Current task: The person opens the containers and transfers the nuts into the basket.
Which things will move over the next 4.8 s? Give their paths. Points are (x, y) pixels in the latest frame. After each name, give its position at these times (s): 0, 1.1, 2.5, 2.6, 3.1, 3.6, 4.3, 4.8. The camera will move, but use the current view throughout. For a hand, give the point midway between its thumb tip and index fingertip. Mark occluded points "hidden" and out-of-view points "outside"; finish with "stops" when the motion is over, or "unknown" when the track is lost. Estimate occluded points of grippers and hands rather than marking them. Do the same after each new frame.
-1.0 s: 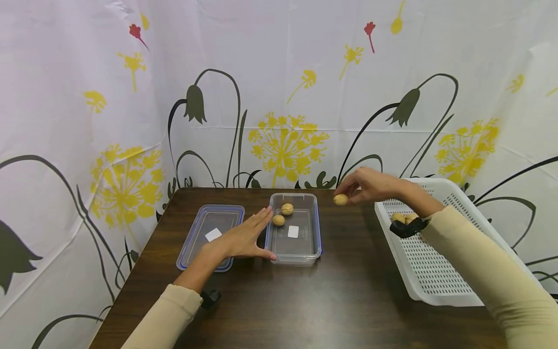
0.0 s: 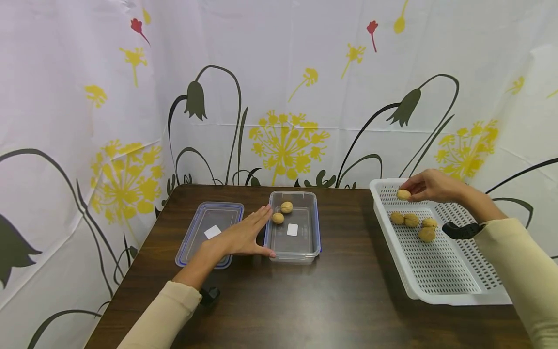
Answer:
tan walnut: (403, 195) (426, 221) stops
right hand: (390, 196) (412, 223) (383, 203) (379, 202) (358, 199) (334, 198) (295, 207) (280, 215)

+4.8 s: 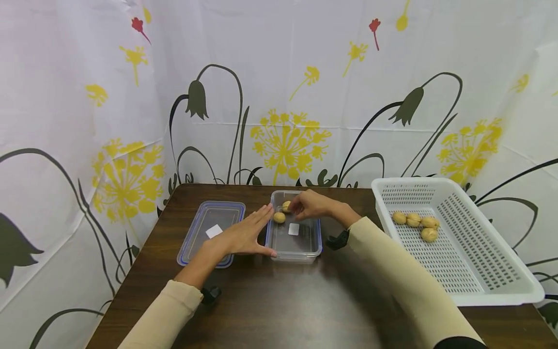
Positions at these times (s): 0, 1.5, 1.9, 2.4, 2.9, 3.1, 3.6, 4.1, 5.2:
tan walnut: (279, 217) (278, 226) (281, 226) (290, 219) (303, 215) (312, 214) (335, 213) (365, 209) (410, 218)
right hand: (281, 214) (270, 225) (272, 226) (280, 219) (293, 217) (301, 215) (325, 213) (352, 211) (396, 219)

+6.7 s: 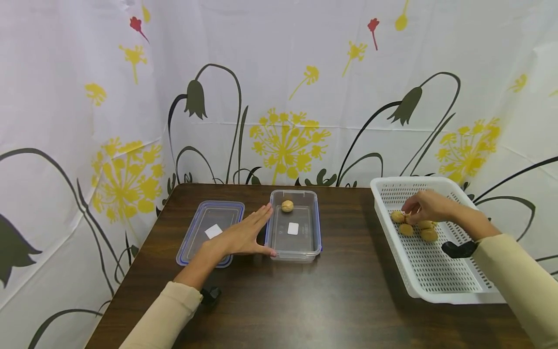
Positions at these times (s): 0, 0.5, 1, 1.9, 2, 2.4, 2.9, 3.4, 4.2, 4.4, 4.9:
tan walnut: (287, 207) (287, 207) (287, 207) (287, 207) (287, 207) (287, 207) (287, 207) (284, 206) (280, 207) (280, 210) (279, 217)
right hand: (391, 217) (375, 202) (348, 199) (297, 207) (294, 207) (283, 208) (281, 214) (274, 215) (272, 211) (271, 211) (270, 217)

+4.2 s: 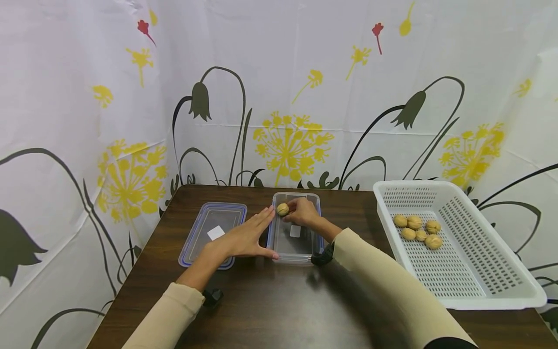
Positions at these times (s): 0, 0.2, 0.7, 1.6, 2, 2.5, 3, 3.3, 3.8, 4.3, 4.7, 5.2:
tan walnut: (282, 209) (282, 212) (281, 219) (280, 222) (282, 219) (289, 216) (304, 216) (319, 214) (344, 213) (374, 213) (399, 210) (416, 227)
right hand: (274, 213) (274, 213) (273, 219) (272, 222) (273, 220) (280, 217) (295, 218) (309, 215) (335, 215) (364, 214) (387, 212) (405, 227)

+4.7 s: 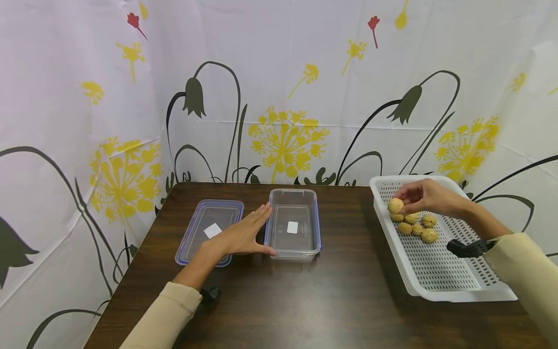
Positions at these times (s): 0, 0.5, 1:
tan walnut: (396, 206) (413, 222) (412, 234)
right hand: (384, 208) (402, 222) (400, 234)

